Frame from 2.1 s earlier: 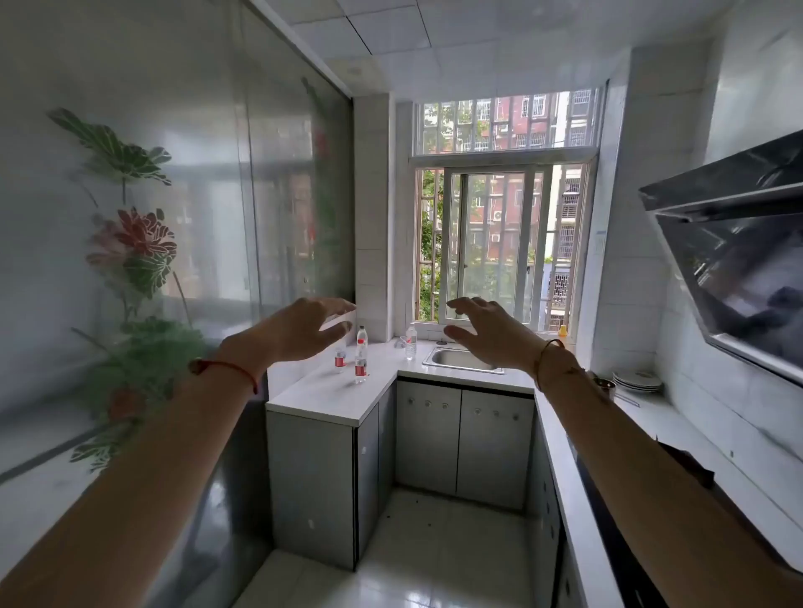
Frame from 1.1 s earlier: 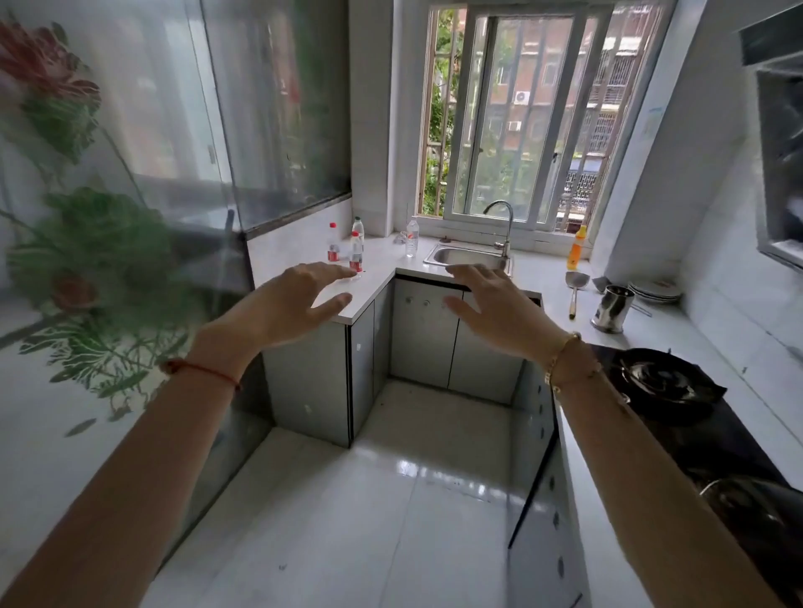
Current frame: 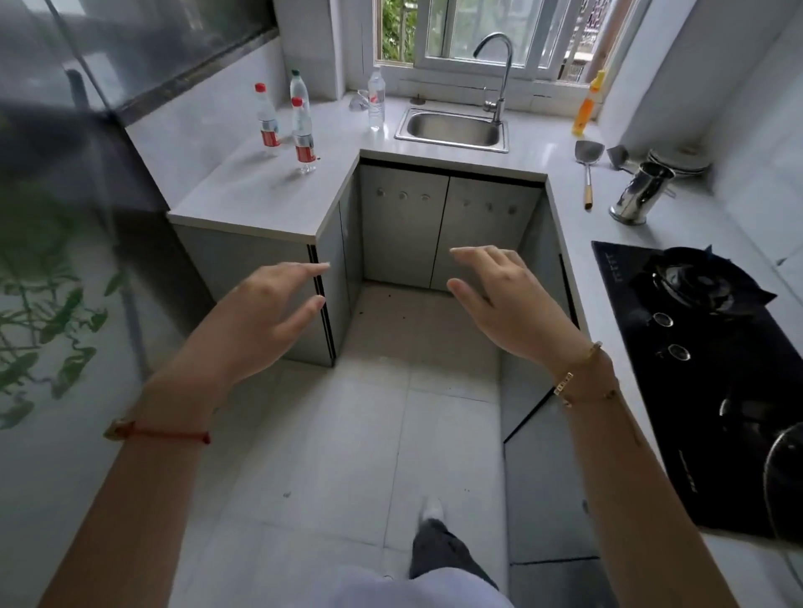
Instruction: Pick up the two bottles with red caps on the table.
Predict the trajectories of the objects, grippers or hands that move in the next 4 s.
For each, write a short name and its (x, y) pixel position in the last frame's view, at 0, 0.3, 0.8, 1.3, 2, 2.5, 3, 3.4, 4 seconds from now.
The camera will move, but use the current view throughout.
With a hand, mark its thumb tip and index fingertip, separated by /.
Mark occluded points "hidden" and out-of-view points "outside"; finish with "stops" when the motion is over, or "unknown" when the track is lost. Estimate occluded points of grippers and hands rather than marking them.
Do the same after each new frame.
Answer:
left hand: (321, 300)/(328, 263) (347, 264)/(352, 236) (391, 170)/(392, 152) (391, 157)/(393, 144) (358, 100)/(357, 87) (342, 95)/(340, 87) (333, 74)/(327, 68) (332, 74)/(323, 66) (311, 89)/(298, 80)
right hand: (453, 280)/(454, 249) (450, 255)/(453, 232) (460, 164)/(458, 152) (448, 155)/(446, 148) (397, 96)/(395, 93) (377, 93)/(374, 91) (358, 65)/(351, 65) (351, 66)/(342, 67) (331, 72)/(321, 74)

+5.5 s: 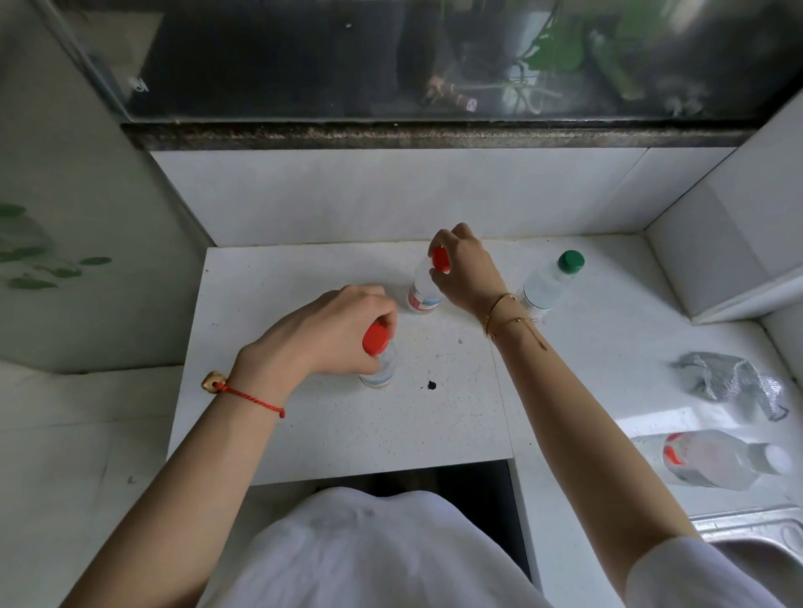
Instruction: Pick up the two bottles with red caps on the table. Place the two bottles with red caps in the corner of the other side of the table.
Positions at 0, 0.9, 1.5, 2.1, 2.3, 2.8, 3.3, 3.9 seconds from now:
red-capped water bottle: (378, 357) (437, 450) (485, 557) outside outside outside outside outside
red-capped water bottle: (428, 283) (524, 460) outside outside outside outside outside outside
left hand: (373, 355)/(387, 339) (443, 472)/(466, 456) (495, 591)/(527, 603) outside outside unknown
right hand: (439, 268)/(436, 253) (550, 471)/(557, 444) outside outside outside unknown

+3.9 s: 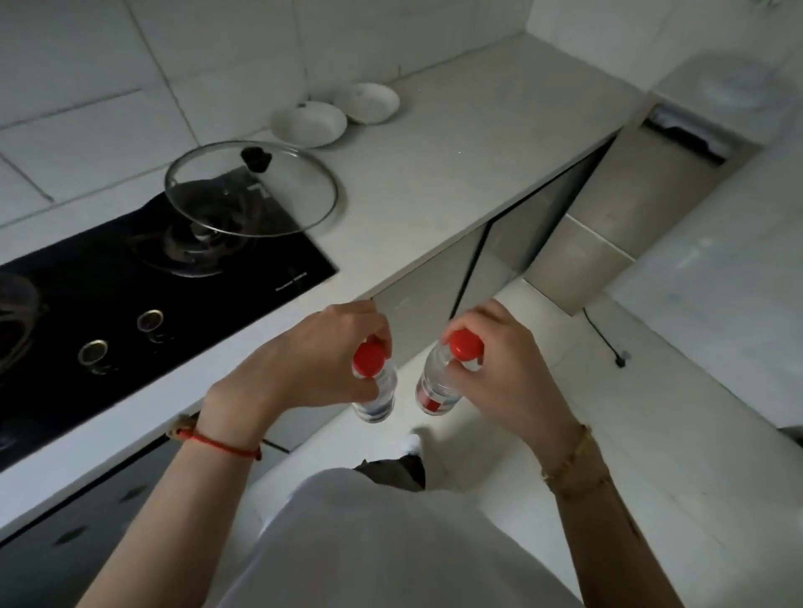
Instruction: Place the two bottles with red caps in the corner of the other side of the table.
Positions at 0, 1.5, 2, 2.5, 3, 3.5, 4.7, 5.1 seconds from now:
red-capped water bottle: (373, 385) (614, 160) (616, 126) (600, 83) (587, 54) (579, 23) outside outside
red-capped water bottle: (443, 376) (656, 163) (652, 127) (626, 84) (607, 57) (595, 23) outside outside
left hand: (372, 384)/(389, 352) (634, 142)/(646, 119) (639, 106)/(648, 84) (620, 60)/(626, 42) (607, 30)/(610, 16) outside outside outside
right hand: (449, 363)/(447, 343) (679, 135)/(683, 117) (675, 95)/(676, 82) (643, 55)/(645, 41) (622, 27)/(623, 14) outside outside outside

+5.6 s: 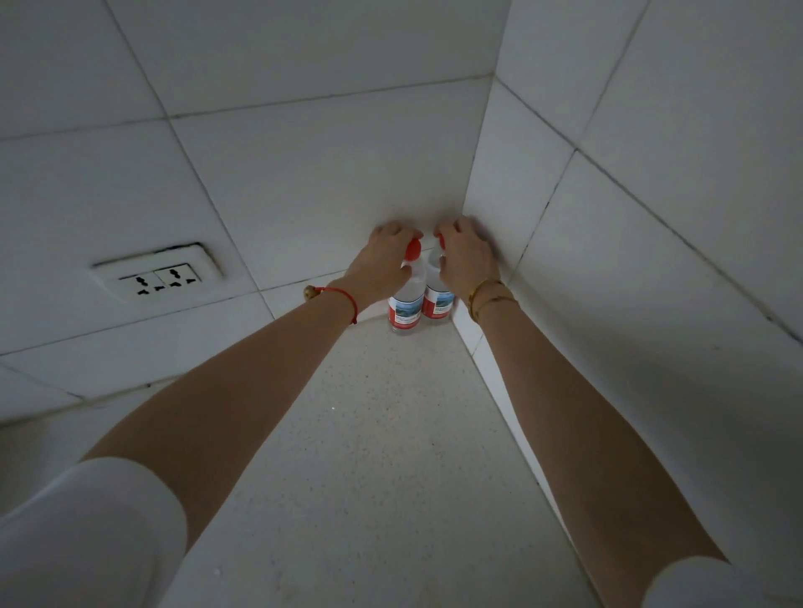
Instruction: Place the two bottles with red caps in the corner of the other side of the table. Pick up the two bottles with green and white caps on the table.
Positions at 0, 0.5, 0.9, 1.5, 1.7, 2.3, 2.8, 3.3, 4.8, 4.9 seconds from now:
left hand: (406, 263)/(417, 231) (398, 285)/(401, 236) (339, 327)/(345, 285) (92, 595)/(121, 509) outside unknown
right hand: (444, 259)/(441, 232) (441, 266)/(447, 235) (405, 309)/(410, 279) (243, 527)/(251, 461) outside/(147, 548) outside unknown

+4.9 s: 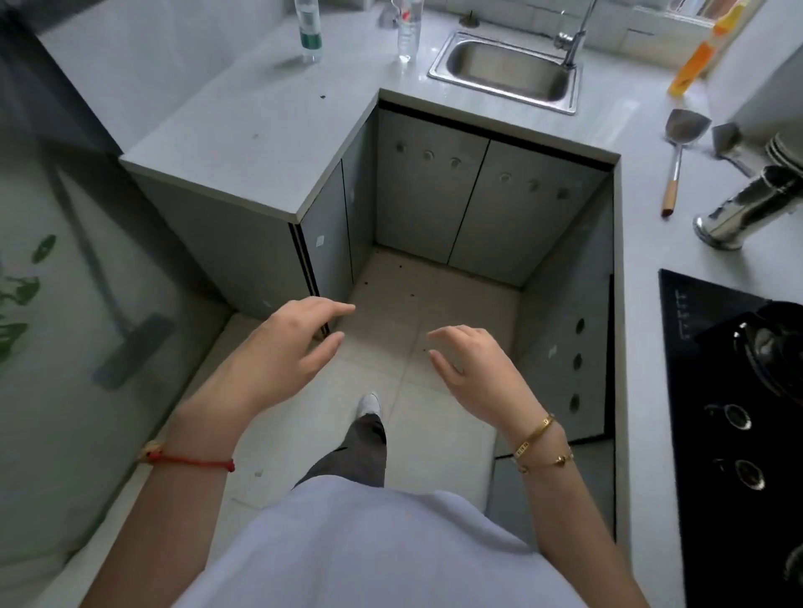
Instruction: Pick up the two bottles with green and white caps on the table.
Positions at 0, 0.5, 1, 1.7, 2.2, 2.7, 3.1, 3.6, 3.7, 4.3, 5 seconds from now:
green-capped water bottle: (309, 28) (309, 28) (309, 28) (309, 28) (309, 28) (309, 28) (309, 28) (309, 28) (309, 28) (308, 28) (337, 29)
white-capped water bottle: (409, 28) (409, 28) (409, 28) (409, 28) (409, 28) (409, 28) (410, 29) (404, 31) (398, 31) (371, 26) (386, 25)
left hand: (340, 335)/(352, 308) (345, 159)/(358, 141) (364, 91)/(371, 75) (380, 3)/outside outside outside outside outside outside outside outside
right hand: (434, 351)/(432, 337) (426, 172)/(425, 169) (433, 107)/(432, 106) outside outside outside outside outside outside outside outside

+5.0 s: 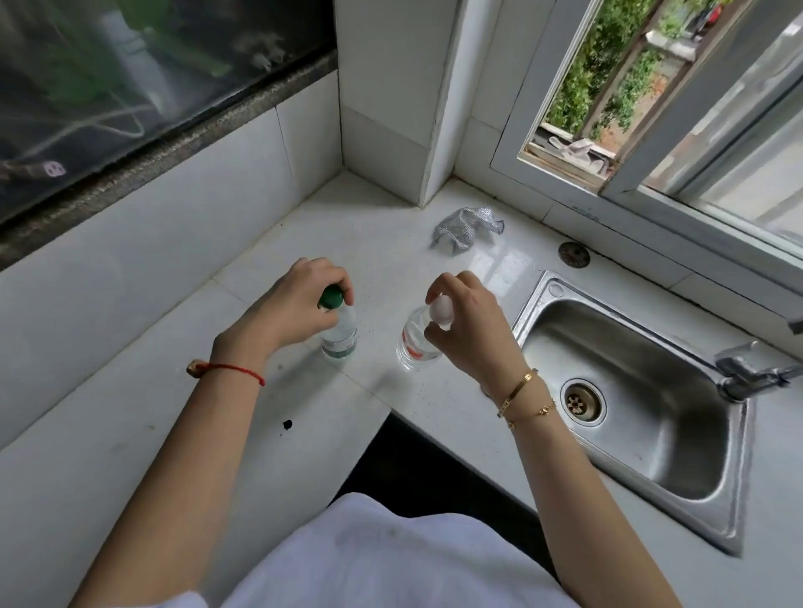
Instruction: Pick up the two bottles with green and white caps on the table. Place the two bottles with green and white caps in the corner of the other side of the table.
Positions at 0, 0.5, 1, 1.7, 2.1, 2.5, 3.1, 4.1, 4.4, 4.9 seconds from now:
green-capped water bottle: (336, 325) (434, 375) (560, 528) outside outside hidden hidden hidden hidden hidden
white-capped water bottle: (422, 335) (511, 435) outside outside hidden hidden hidden hidden hidden hidden
left hand: (327, 310)/(348, 304) (435, 373)/(459, 376) (581, 552)/(621, 579) outside unknown
right hand: (436, 327)/(432, 302) (532, 437)/(539, 417) outside unknown

